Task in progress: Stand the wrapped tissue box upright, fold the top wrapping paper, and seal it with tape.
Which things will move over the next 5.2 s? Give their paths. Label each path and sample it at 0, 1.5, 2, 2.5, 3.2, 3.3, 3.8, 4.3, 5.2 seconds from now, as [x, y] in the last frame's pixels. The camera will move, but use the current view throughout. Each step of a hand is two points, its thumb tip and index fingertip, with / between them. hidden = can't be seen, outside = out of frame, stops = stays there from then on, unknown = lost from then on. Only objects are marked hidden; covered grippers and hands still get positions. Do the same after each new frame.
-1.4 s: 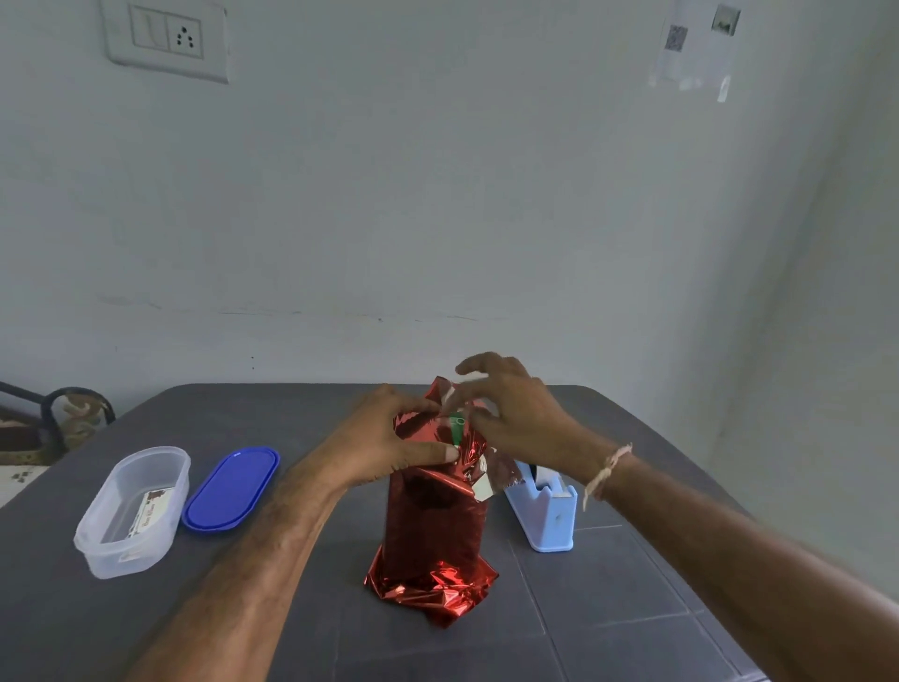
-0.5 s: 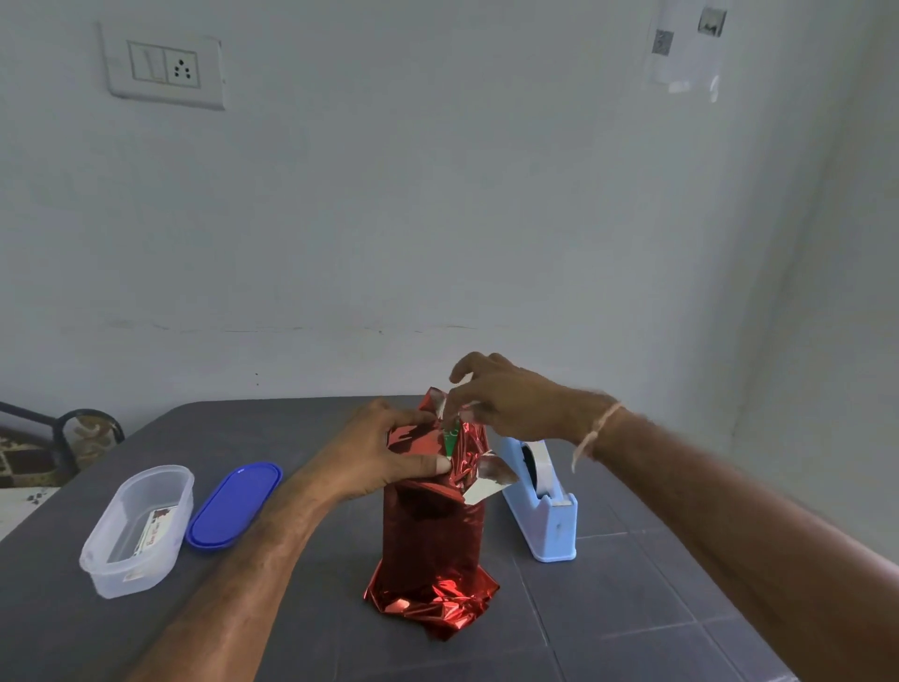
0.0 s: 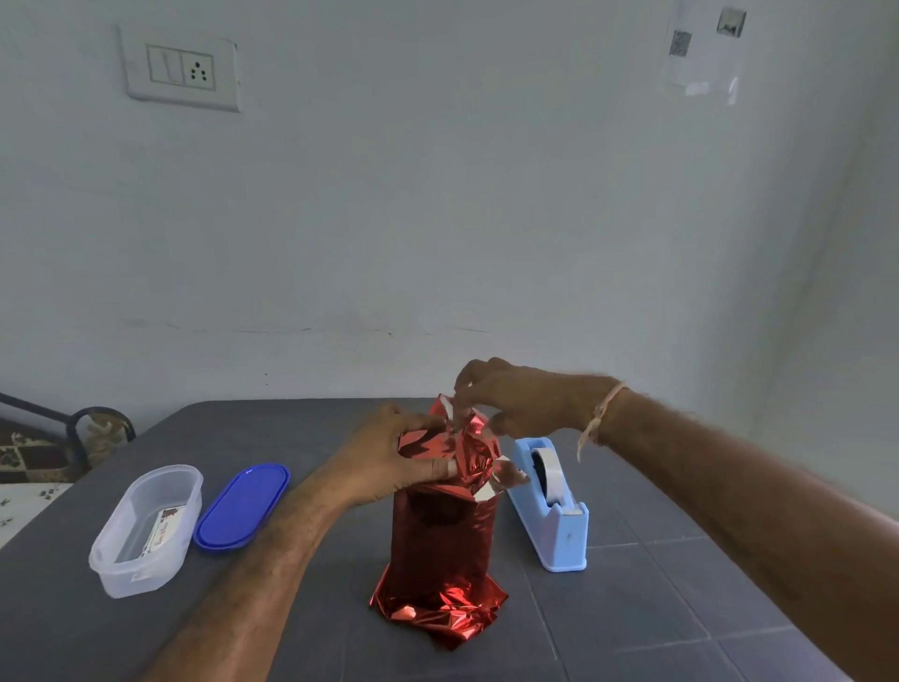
left hand: [460, 465]/[449, 420] [454, 435]/[449, 437] [438, 442]/[443, 432] [445, 442]/[439, 414] [474, 397]/[461, 400] [471, 386]/[461, 390] [450, 393]/[449, 390] [444, 414]/[437, 406] [443, 452]/[447, 438]
right hand: [488, 429]/[458, 422] [485, 434]/[475, 428] [471, 454]/[462, 414] [469, 455]/[476, 428] [467, 455]/[485, 407] [466, 454]/[484, 407] [466, 456]/[484, 406] [467, 456]/[467, 414] [464, 459]/[456, 440]

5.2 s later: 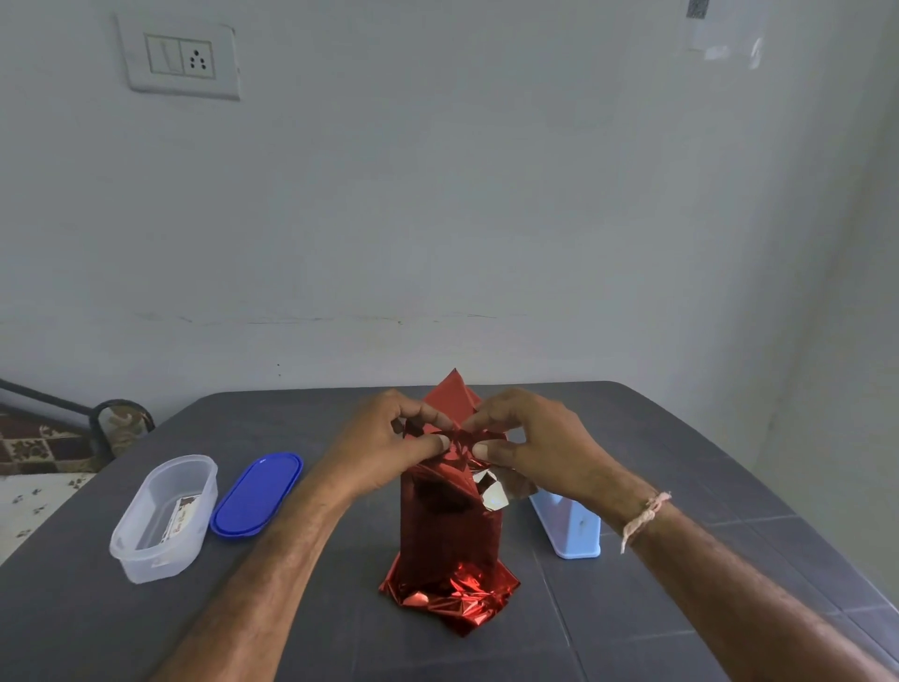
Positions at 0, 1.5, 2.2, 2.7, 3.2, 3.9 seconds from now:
left hand: [450, 439]/[454, 426] [461, 425]/[463, 403] stops
right hand: [473, 447]/[464, 428] [491, 458]/[467, 436] [510, 413]/[484, 412] [493, 509]/[474, 449] [461, 505]/[465, 444] [454, 450]/[458, 448]

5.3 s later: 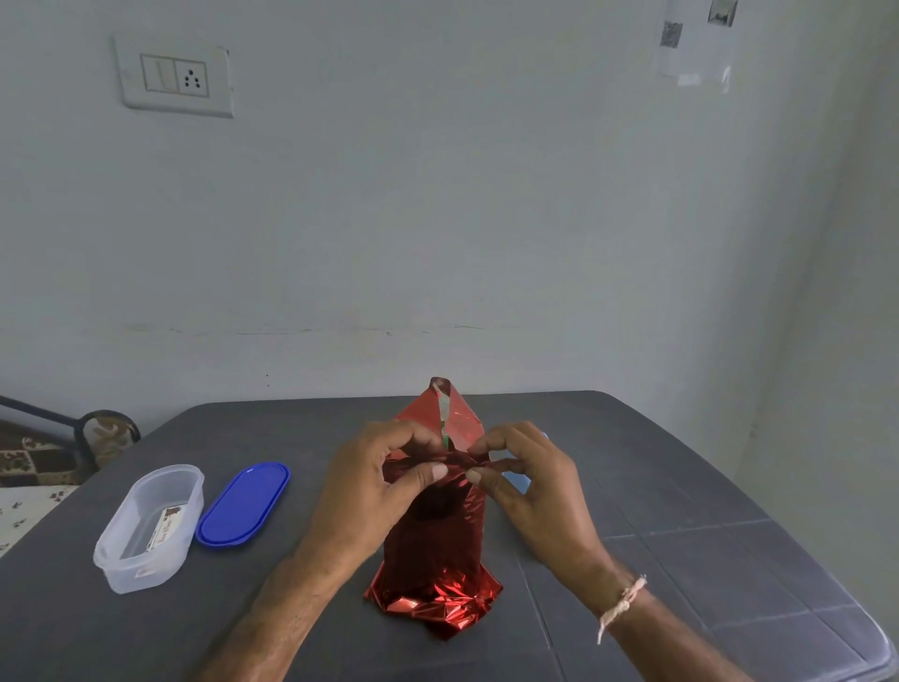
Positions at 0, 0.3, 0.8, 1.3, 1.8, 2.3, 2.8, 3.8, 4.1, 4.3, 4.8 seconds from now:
left hand: [448, 472]/[447, 459] [456, 491]/[445, 447] [449, 487]/[450, 471] [446, 498]/[450, 481] [450, 489]/[452, 480] [449, 486]/[456, 472] [439, 486]/[425, 459] [425, 470]/[417, 461] [437, 465]/[427, 433] [433, 458]/[424, 438] [448, 480]/[441, 464]
right hand: [469, 469]/[473, 451] [472, 477]/[469, 461] [469, 423]/[444, 411] [464, 418]/[464, 425] [458, 431]/[462, 437] [463, 441]/[455, 444] [454, 450]/[455, 453] [468, 414]/[461, 427] [472, 396]/[453, 428] [462, 396]/[452, 427] [480, 405]/[470, 412]

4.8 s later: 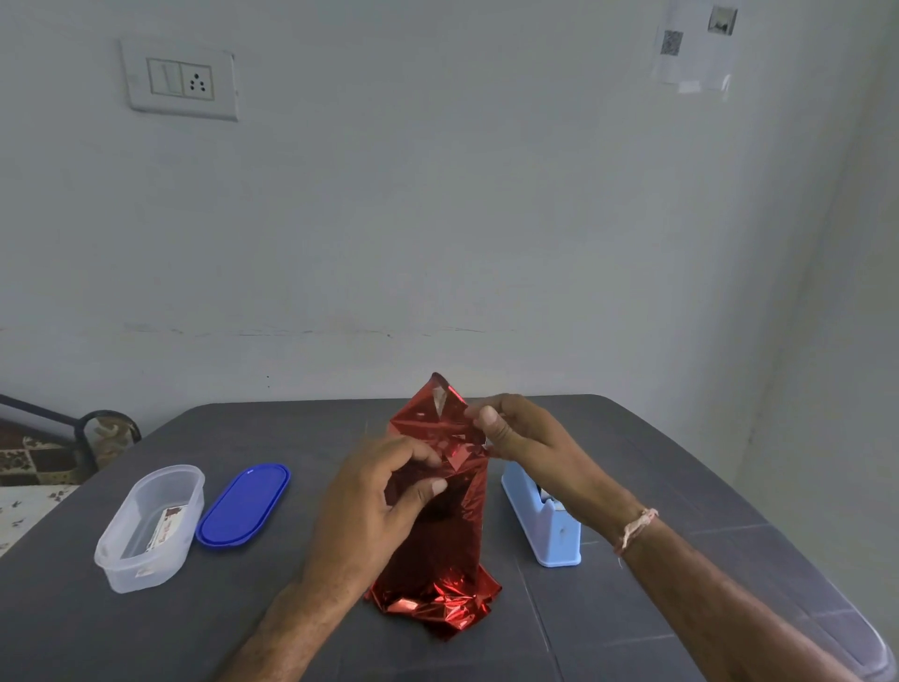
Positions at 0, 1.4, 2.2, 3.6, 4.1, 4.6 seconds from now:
left hand: [448, 481]/[442, 466] [446, 439]/[459, 425] [458, 452]/[455, 417] [429, 454]/[447, 413] [436, 458]/[451, 418] [440, 461]/[448, 417]
right hand: [481, 408]/[471, 415] [476, 460]/[462, 463] [473, 470]/[461, 473] [438, 468]/[437, 407] [460, 419]/[444, 419] [428, 468]/[450, 446]

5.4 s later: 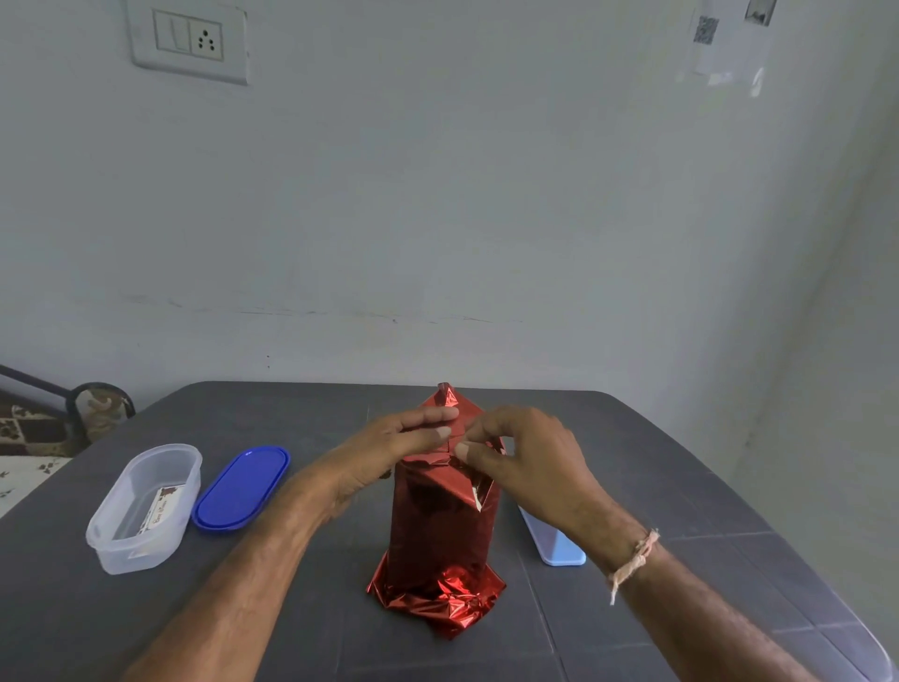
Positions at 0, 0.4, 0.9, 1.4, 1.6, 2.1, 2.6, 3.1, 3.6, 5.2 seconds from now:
light blue tape dispenser: [551, 537] [551, 537] [551, 537] [551, 537] [551, 537] [551, 537] [564, 528] [548, 513] [540, 509] [540, 509]
strip of clear tape: hidden hidden hidden hidden hidden hidden [576, 505] [574, 509] [575, 509] [438, 418]
left hand: [459, 432]/[463, 408] [466, 440]/[464, 409] [466, 444]/[463, 410] [467, 445]/[462, 411] [466, 445]/[461, 411] [465, 443]/[461, 410] [465, 444]/[460, 410] [463, 441]/[459, 410] [463, 445]/[460, 413] [469, 450]/[451, 409]
right hand: [456, 443]/[464, 447] [468, 471]/[464, 459] [569, 478]/[576, 476] [569, 493]/[576, 500] [570, 495]/[577, 501] [571, 493]/[572, 504] [576, 503]/[581, 515] [572, 511]/[573, 524] [574, 513]/[569, 534] [428, 422]/[449, 432]

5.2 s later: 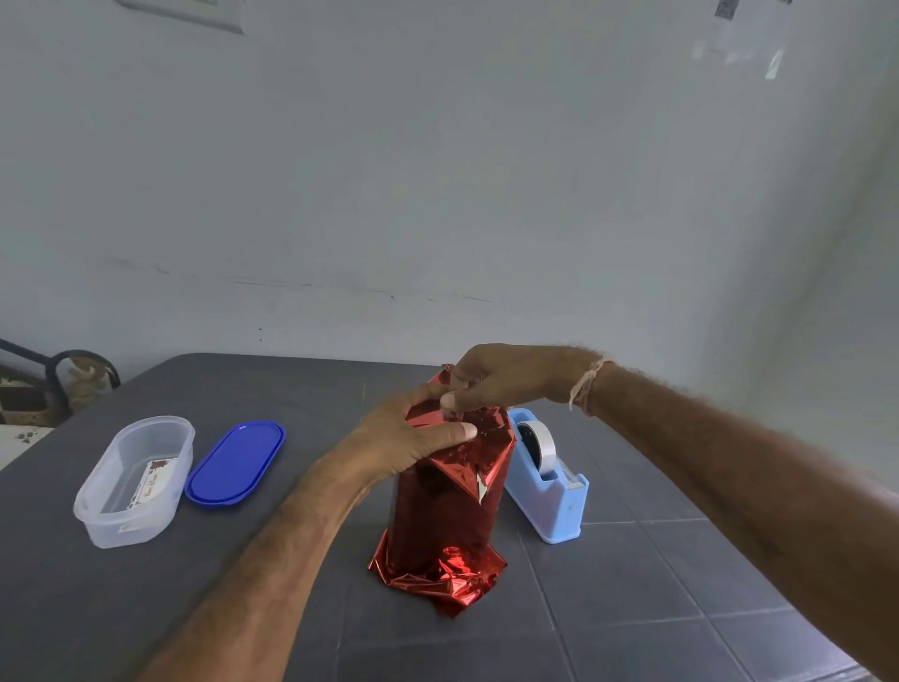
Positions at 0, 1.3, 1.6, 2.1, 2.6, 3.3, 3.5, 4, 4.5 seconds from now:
strip of clear tape: [451, 397] [449, 411] [459, 410] [463, 400] [469, 413] hidden hidden hidden hidden
left hand: [481, 430]/[459, 388] [475, 425]/[467, 391] [475, 424]/[466, 387] [478, 422]/[473, 390] [474, 442]/[454, 396] [448, 408]/[443, 410] [445, 405]/[443, 415] [476, 390]/[471, 396] [472, 392]/[474, 394]
right hand: [437, 400]/[459, 411] [465, 407]/[478, 394] [459, 409]/[484, 410] [456, 385]/[482, 394] [509, 444]/[503, 404] [502, 431]/[532, 389] [507, 432]/[538, 406] [511, 424]/[521, 415] [494, 433]/[491, 412]

